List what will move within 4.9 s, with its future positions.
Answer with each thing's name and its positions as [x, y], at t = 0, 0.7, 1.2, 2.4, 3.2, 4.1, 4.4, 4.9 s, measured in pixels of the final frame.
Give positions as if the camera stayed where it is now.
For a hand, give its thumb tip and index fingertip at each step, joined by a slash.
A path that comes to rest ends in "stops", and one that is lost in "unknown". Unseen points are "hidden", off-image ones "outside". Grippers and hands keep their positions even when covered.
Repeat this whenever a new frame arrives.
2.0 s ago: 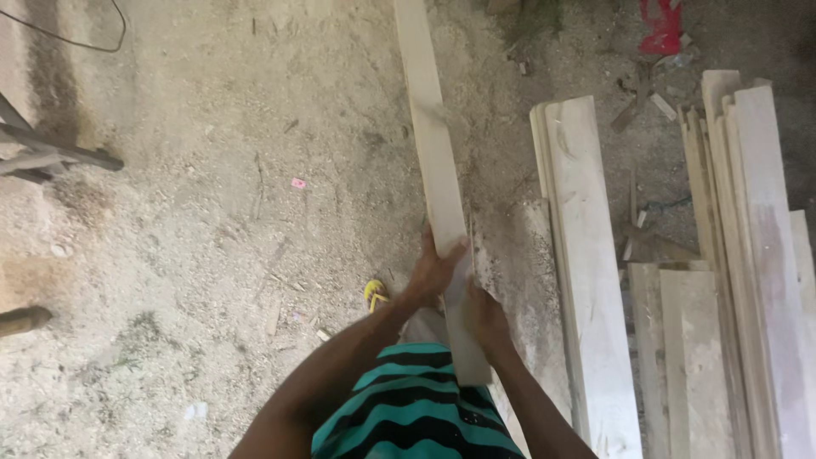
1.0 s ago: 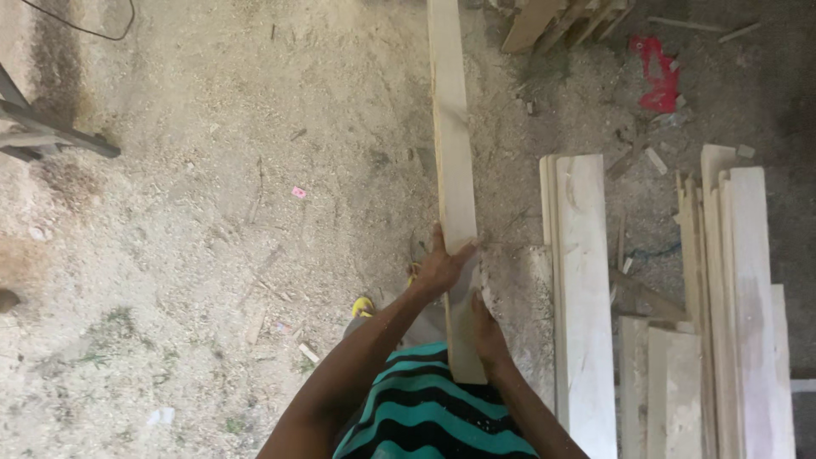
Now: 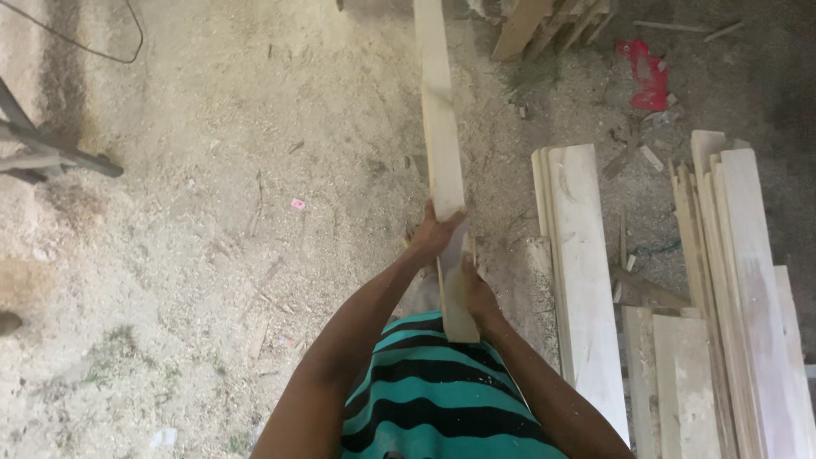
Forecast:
long pale wooden plank: [440, 125] [438, 122] [437, 119] [436, 120] [435, 117] [432, 98] [430, 92] [428, 85]
left hand: [465, 209]/[435, 197] [461, 206]/[433, 198] [460, 202]/[430, 213] [453, 202]/[432, 217] [459, 203]/[450, 196] [448, 177]/[428, 191] [445, 169]/[426, 184] [438, 172]/[427, 192]
right hand: [469, 259]/[449, 280] [464, 252]/[449, 274] [458, 247]/[457, 264] [456, 246]/[455, 260] [453, 239]/[450, 251] [449, 219]/[445, 227] [446, 212]/[446, 226] [444, 198]/[441, 217]

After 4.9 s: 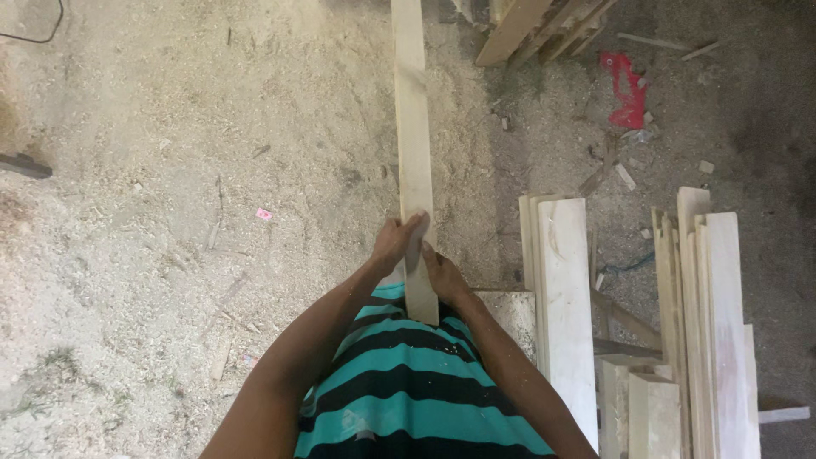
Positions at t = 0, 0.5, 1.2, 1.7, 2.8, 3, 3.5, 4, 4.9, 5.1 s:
long pale wooden plank: [412, 115] [405, 112] [410, 116] [409, 106] [403, 80] [403, 76] [403, 63] [402, 45] [401, 23] [402, 18]
left hand: [420, 212]/[407, 227] [417, 223]/[415, 242] [421, 229]/[418, 246] [419, 218]/[420, 235] [413, 185]/[410, 207] [413, 179]/[411, 200] [411, 169]/[405, 192] [411, 152]/[403, 179] [411, 130]/[403, 156] [410, 124]/[403, 151]
right hand: [425, 242]/[421, 254] [417, 234]/[403, 252] [425, 236]/[419, 258] [419, 223]/[415, 248] [412, 189]/[409, 220] [414, 184]/[408, 213] [414, 170]/[408, 193] [413, 155]/[410, 177] [412, 130]/[410, 159] [412, 128]/[410, 158]

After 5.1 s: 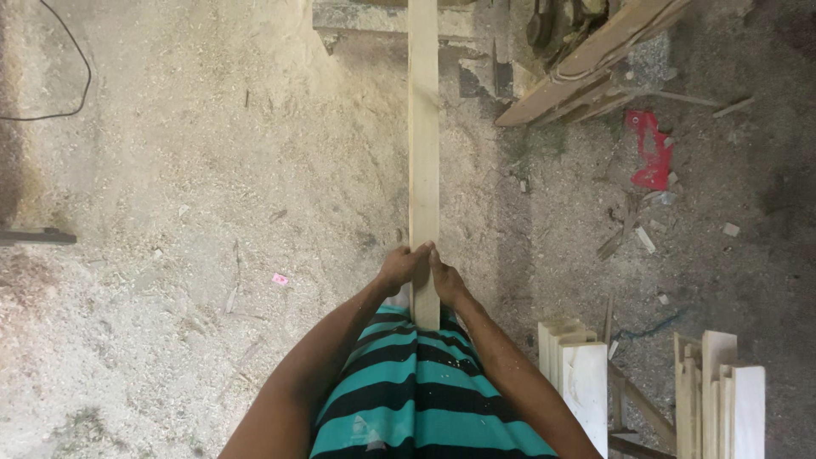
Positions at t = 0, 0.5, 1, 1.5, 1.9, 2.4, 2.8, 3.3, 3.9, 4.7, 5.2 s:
long pale wooden plank: [423, 133] [424, 120] [422, 104] [420, 95] [421, 83] [422, 70] [424, 65] [424, 67] [425, 53] [423, 28] [422, 2]
left hand: [430, 242]/[421, 259] [430, 231]/[422, 248] [427, 215]/[418, 232] [425, 205]/[417, 225] [425, 194]/[415, 215] [427, 178]/[420, 202] [430, 178]/[427, 196] [426, 175]/[422, 195] [427, 158]/[423, 180] [427, 131]/[421, 154] [426, 111]/[421, 138]
right hand: [431, 248]/[428, 261] [432, 235]/[428, 244] [430, 220]/[426, 234] [427, 210]/[422, 230] [428, 199]/[425, 218] [430, 183]/[419, 210] [433, 189]/[424, 216] [430, 184]/[426, 207] [431, 166]/[426, 192] [432, 138]/[431, 170] [429, 118]/[425, 154]

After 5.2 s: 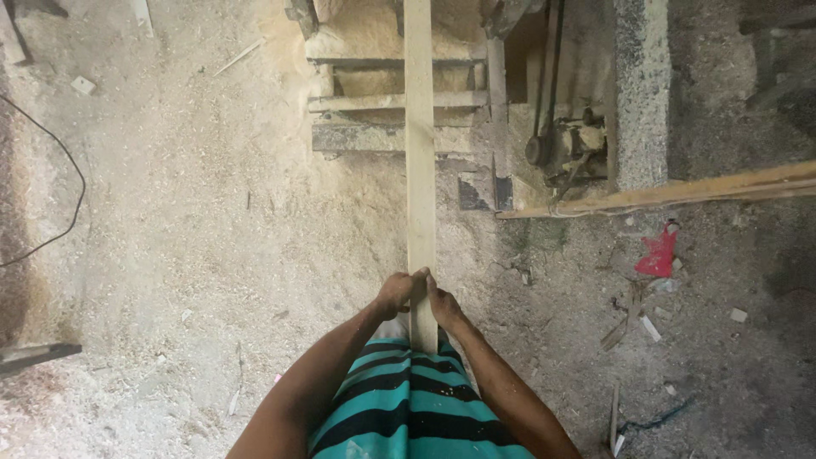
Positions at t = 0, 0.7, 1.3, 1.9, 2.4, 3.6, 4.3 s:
long pale wooden plank: [420, 156] [418, 131] [418, 114] [420, 108] [419, 92] [418, 37] [417, 10]
left hand: [424, 269]/[419, 283] [422, 241]/[418, 258] [422, 218]/[421, 245] [425, 214]/[421, 234] [423, 198]/[420, 212] [419, 149]/[416, 172] [419, 125]/[417, 150]
right hand: [427, 274]/[424, 293] [427, 247]/[423, 267] [425, 228]/[419, 250] [426, 223]/[423, 245] [426, 207]/[425, 234] [424, 158]/[426, 186] [423, 133]/[420, 164]

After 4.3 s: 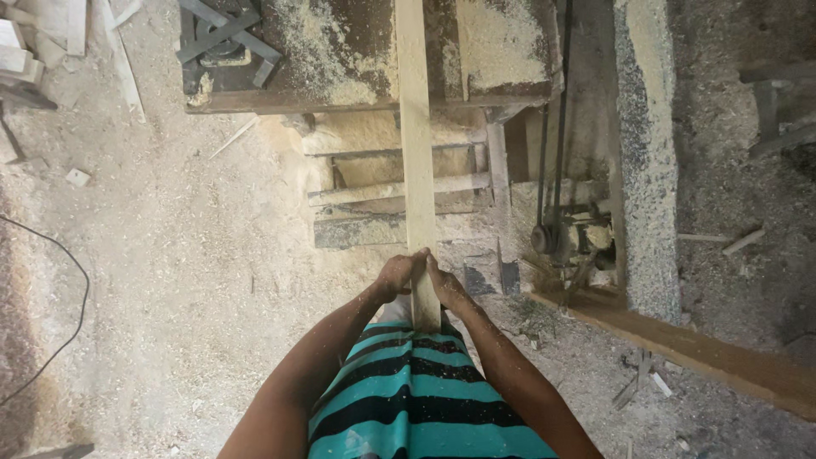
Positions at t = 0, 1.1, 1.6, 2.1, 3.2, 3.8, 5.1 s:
long pale wooden plank: [417, 138] [417, 104] [417, 87] [417, 87] [417, 87] [417, 87] outside
left hand: [424, 249]/[423, 263] [421, 208]/[422, 227] [284, 166]/[294, 181] [158, 92]/[180, 95] outside outside outside
right hand: [428, 255]/[425, 272] [429, 213]/[434, 240] [312, 167]/[337, 159] [167, 100]/[196, 106] outside outside outside

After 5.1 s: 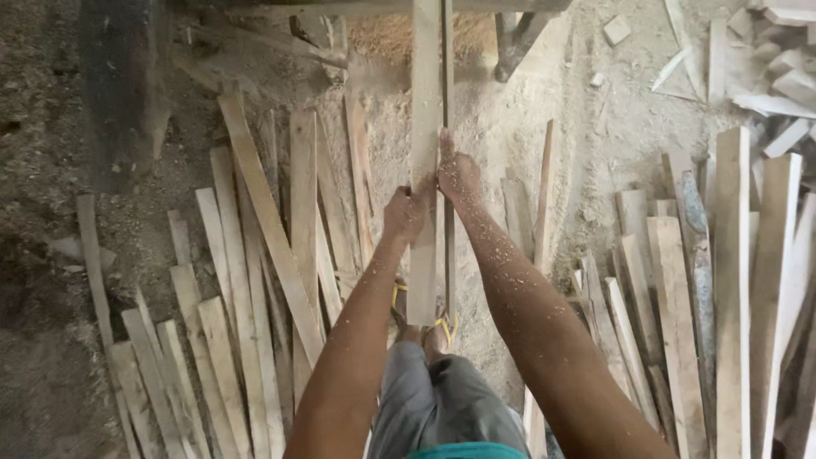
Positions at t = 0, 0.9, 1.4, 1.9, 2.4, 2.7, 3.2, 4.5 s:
long pale wooden plank: [426, 140] [424, 161] [421, 172] [417, 198] [417, 210] [417, 220] [417, 233] [412, 266]
thin wooden strip: [449, 147] [457, 158] [461, 169] [463, 190] [465, 199] [464, 212] [464, 224] [464, 256]
left hand: [428, 184]/[412, 195] [432, 211]/[414, 223] [432, 231]/[413, 239] [428, 253]/[410, 262] [428, 271]/[409, 275] [428, 282]/[409, 286] [429, 299]/[409, 302] [422, 338]/[402, 335]
right hand: [441, 126]/[442, 167] [450, 164]/[447, 202] [454, 189]/[450, 227] [452, 213]/[452, 246] [454, 230]/[452, 258] [455, 242]/[453, 268] [455, 261]/[455, 286] [457, 302]/[456, 325]

